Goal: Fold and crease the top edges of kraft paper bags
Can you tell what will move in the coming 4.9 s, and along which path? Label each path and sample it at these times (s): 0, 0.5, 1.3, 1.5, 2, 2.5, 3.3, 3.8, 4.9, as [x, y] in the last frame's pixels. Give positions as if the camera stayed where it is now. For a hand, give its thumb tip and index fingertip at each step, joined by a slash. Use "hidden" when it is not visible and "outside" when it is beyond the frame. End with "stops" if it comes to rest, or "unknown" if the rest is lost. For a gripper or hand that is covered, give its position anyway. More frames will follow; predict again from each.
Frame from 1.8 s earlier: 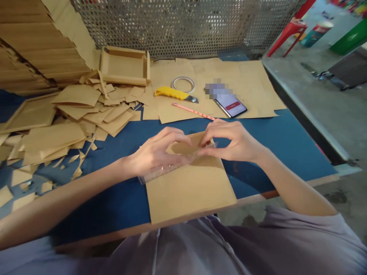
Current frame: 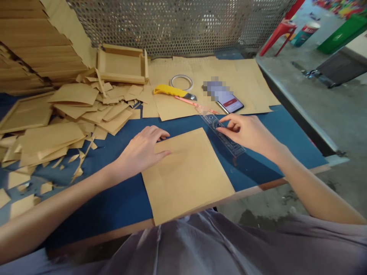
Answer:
square kraft paper bag: [186, 174] [185, 174] [179, 175] [176, 172] [176, 176] [169, 177] [168, 177] [167, 180] [167, 184]
left hand: [171, 149]/[168, 138] [166, 148]/[164, 141] [175, 141]/[170, 140] [175, 142]/[171, 142] [173, 139]/[170, 140] [179, 137]/[184, 131] [177, 138]/[181, 138] [180, 138]/[179, 141] [180, 141]/[178, 144]
right hand: [217, 129]/[219, 124] [190, 144]/[192, 133] [184, 141]/[182, 138] [185, 141]/[186, 138] [188, 141]/[191, 138] [185, 141]/[181, 146] [187, 137]/[182, 137] [184, 137]/[180, 136] [183, 132]/[184, 137]

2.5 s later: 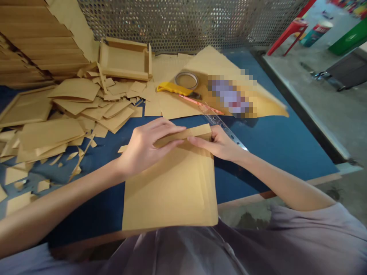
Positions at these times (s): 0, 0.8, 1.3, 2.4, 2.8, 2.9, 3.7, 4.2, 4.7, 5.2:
square kraft paper bag: [170, 181] [169, 181] [169, 185] [168, 189] [169, 189] [169, 190] [169, 195] [175, 191] [187, 176] [189, 179]
left hand: [182, 139]/[188, 132] [181, 140]/[185, 140] [183, 140]/[182, 143] [183, 142]/[181, 145] [183, 143]/[181, 146] [183, 143]/[181, 146] [184, 144]/[184, 149] [182, 146]/[183, 150] [176, 143]/[177, 140] [176, 146]/[181, 142]
right hand: [188, 143]/[185, 147] [190, 138]/[185, 138] [188, 139]/[184, 137] [187, 133]/[188, 139] [192, 125]/[188, 140] [195, 122]/[190, 141] [187, 140]/[188, 145] [186, 142]/[186, 145] [195, 132]/[196, 136] [191, 141]/[186, 142]

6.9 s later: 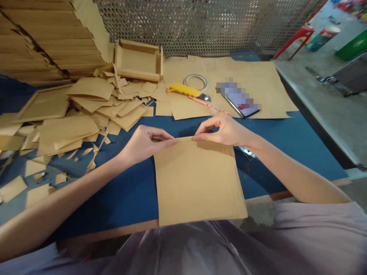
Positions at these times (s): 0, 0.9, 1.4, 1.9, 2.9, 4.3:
square kraft paper bag: [198, 177] [201, 181] [203, 182] [203, 184] [201, 181] [199, 166]
left hand: [177, 143]/[176, 144] [177, 143]/[175, 146] [178, 143]/[177, 144] [177, 143]/[177, 145] [174, 138]/[172, 140] [159, 146]/[173, 145]
right hand: [194, 139]/[195, 142] [186, 144]/[186, 145] [187, 142]/[187, 147] [182, 143]/[183, 148] [187, 146]/[187, 147] [202, 135]/[193, 138]

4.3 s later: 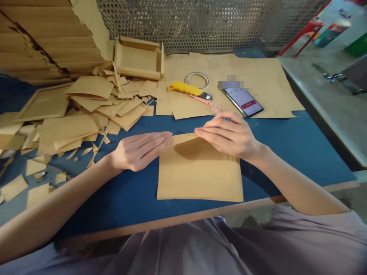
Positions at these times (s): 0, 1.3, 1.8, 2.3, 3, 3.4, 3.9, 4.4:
square kraft paper bag: [200, 168] [200, 173] [201, 182] [197, 180] [195, 181] [198, 178] stops
clear plastic stencil ruler: [233, 131] [233, 131] [233, 131] [233, 131] [234, 133] [232, 142] [227, 151] [237, 148]
left hand: [159, 147]/[173, 146] [171, 137]/[170, 139] [162, 153]/[168, 147] [156, 146]/[163, 132] [196, 164]/[203, 143] [195, 160]/[201, 144] stops
right hand: [203, 136]/[194, 139] [211, 131]/[213, 133] [218, 135]/[217, 135] [212, 133]/[209, 133] [217, 125]/[223, 114] [217, 122]/[221, 122] [208, 131]/[216, 129] [216, 128]/[224, 125]

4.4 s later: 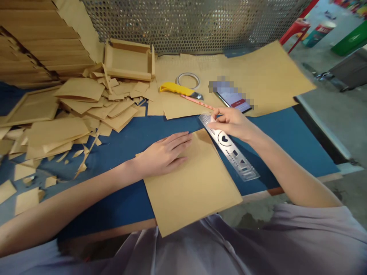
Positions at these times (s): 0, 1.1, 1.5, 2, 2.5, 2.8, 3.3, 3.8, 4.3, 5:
clear plastic stencil ruler: [228, 146] [199, 121] [202, 134] [198, 153] [211, 151] [209, 151] [210, 154] [180, 164] [154, 173] [134, 173]
left hand: [186, 159]/[194, 144] [185, 121]/[186, 124] [180, 127]/[194, 116] [189, 143]/[197, 147] [202, 141]/[203, 140] [194, 140]/[200, 140] [196, 138]/[203, 141] [160, 146]/[175, 149] [127, 156]/[153, 159] [129, 146]/[142, 144]
right hand: [207, 127]/[214, 124] [213, 124]/[200, 126] [199, 148]/[194, 154] [220, 138]/[206, 140] [221, 139]/[207, 138] [219, 140]/[205, 136] [218, 140]/[205, 131] [218, 139]/[206, 131] [217, 140]/[205, 132] [204, 144]/[202, 132]

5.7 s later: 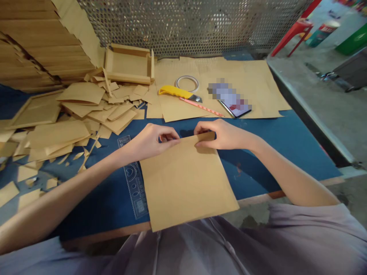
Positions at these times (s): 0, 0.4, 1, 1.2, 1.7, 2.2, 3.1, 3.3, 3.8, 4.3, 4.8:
square kraft paper bag: [185, 180] [185, 179] [186, 171] [180, 173] [184, 169] [183, 124] [179, 149] [181, 156] [181, 158] [180, 156] [177, 158]
left hand: [180, 141]/[179, 145] [182, 139]/[179, 141] [175, 134]/[170, 135] [172, 129]/[167, 131] [174, 123]/[175, 118] [154, 105]/[138, 81] [150, 134]/[147, 111] [151, 140]/[153, 124] [155, 141]/[154, 123] [154, 138]/[153, 123] [154, 136]/[153, 124]
right hand: [199, 146]/[198, 140] [195, 138]/[193, 139] [198, 127]/[205, 129] [204, 134]/[209, 136] [193, 129]/[196, 133] [211, 106]/[211, 111] [206, 126]/[204, 98] [205, 127]/[201, 114] [198, 131]/[195, 121] [201, 125]/[199, 117] [200, 131]/[198, 122]

